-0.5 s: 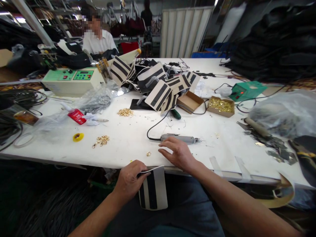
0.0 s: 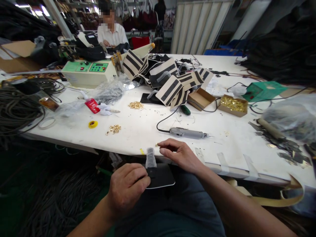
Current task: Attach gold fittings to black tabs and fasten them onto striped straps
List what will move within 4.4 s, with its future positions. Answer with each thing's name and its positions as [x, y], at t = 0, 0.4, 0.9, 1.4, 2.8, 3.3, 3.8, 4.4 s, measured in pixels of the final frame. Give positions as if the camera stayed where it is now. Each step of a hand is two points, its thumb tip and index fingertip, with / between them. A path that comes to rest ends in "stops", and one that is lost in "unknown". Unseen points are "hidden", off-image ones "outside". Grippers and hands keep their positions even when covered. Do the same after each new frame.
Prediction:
beige and black striped panel: [157, 176] [155, 202] [157, 213] [164, 193] [154, 182] [161, 181] [164, 186] [172, 193]
gray electric screwdriver: [188, 133] [188, 133] [188, 133] [188, 133] [183, 131] [220, 130] [201, 140] [211, 143]
left hand: [144, 177]/[150, 181] [144, 201]/[147, 203] [150, 205]/[150, 204] [160, 177]/[157, 168] [146, 152]/[145, 152] [151, 150]/[150, 150] [154, 150]/[154, 150] [165, 164]/[166, 165]
right hand: [159, 151]/[157, 148] outside/[151, 193] [162, 210]/[157, 207] [165, 178]/[159, 175] [184, 133]/[182, 127] [203, 130]/[198, 134] [171, 143]/[176, 142] [179, 145]/[183, 144]

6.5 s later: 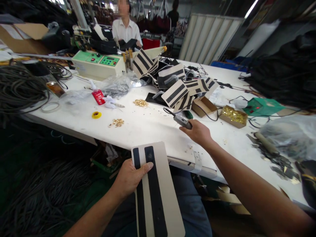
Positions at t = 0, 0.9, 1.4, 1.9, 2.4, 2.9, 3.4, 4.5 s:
beige and black striped panel: [157, 192] [141, 187] [154, 174] [165, 204] [164, 204] [165, 190] [159, 184] [167, 184]
gray electric screwdriver: [186, 123] [189, 132] stops
small gold fitting: hidden hidden [159, 163] [166, 185] [164, 186] [166, 182] hidden hidden
left hand: [153, 162]/[153, 160] [140, 158]/[141, 158] [145, 171]/[151, 166] [153, 192]/[161, 186] [154, 192]/[162, 185] [157, 185]/[167, 182] [161, 166]/[159, 162] [174, 155]/[167, 150]
right hand: [181, 127]/[187, 127] [159, 144]/[158, 144] [161, 161]/[161, 163] [172, 185]/[170, 188] [170, 187]/[167, 190] [174, 184]/[163, 184] [169, 163]/[169, 168] [174, 152]/[172, 148]

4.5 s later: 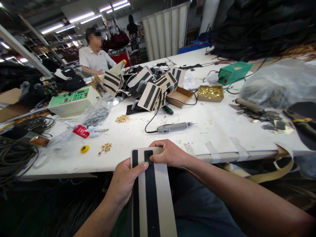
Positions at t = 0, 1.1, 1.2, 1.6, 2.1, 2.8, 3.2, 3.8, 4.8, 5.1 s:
beige and black striped panel: [152, 194] [161, 193] [162, 191] [164, 186] [176, 189] [178, 192] [174, 192] [165, 195] [160, 192] [155, 175]
left hand: [150, 162]/[148, 159] [160, 161]/[157, 158] [161, 160]/[157, 159] [163, 160]/[159, 159] [166, 183]/[173, 177] [170, 187]/[184, 180] [167, 185]/[180, 179] [170, 163]/[165, 164] [163, 160]/[160, 159] [150, 150]/[143, 140]
right hand: [151, 159]/[150, 155] [161, 157]/[159, 152] [161, 156]/[159, 151] [165, 155]/[163, 152] [181, 181]/[179, 165] [181, 185]/[174, 170] [179, 185]/[168, 180] [175, 162]/[173, 166] [166, 158]/[166, 160] [156, 147]/[158, 150]

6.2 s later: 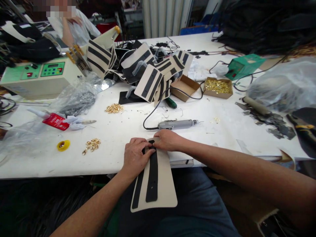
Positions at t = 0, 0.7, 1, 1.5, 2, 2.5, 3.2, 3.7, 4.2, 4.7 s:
right hand: [155, 144]/[155, 143] [176, 135]/[175, 135] [186, 156]/[182, 152] [182, 158]/[180, 159] [183, 159]/[182, 152] [182, 160]/[179, 160] [167, 149]/[168, 152] [152, 145]/[152, 149] [152, 145]/[153, 147] [151, 146]/[152, 146]

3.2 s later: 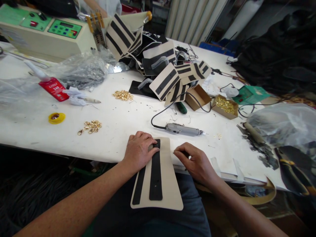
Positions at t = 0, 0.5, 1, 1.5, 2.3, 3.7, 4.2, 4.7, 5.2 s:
gray electric screwdriver: [184, 130] [184, 130] [184, 130] [184, 130] [184, 130] [185, 120] [184, 124] [182, 128] [179, 128]
right hand: [175, 152]/[175, 155] [158, 144]/[158, 148] [158, 144]/[158, 146] [157, 145]/[158, 145] [158, 145]/[158, 148] [161, 126]/[165, 130] [159, 130]/[164, 132] [155, 135]/[161, 136] [155, 134]/[161, 136]

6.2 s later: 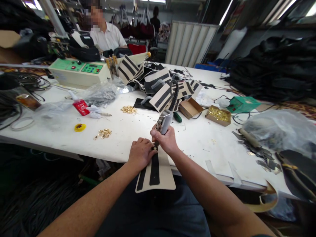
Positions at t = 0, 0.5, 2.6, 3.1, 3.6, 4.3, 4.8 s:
beige and black striped panel: [155, 171] [164, 174] [108, 169] [85, 160] [90, 172] [96, 187] [108, 187]
gray electric screwdriver: [164, 124] [183, 137] hidden hidden hidden [174, 140] [174, 140]
left hand: [156, 151]/[153, 147] [156, 151]/[154, 146] [105, 174]/[93, 156] unknown
right hand: [149, 129]/[155, 134] [178, 138]/[181, 135] [104, 170]/[107, 169] [81, 149]/[92, 154] [111, 132]/[112, 133] [107, 135]/[106, 135] [119, 155]/[123, 149]

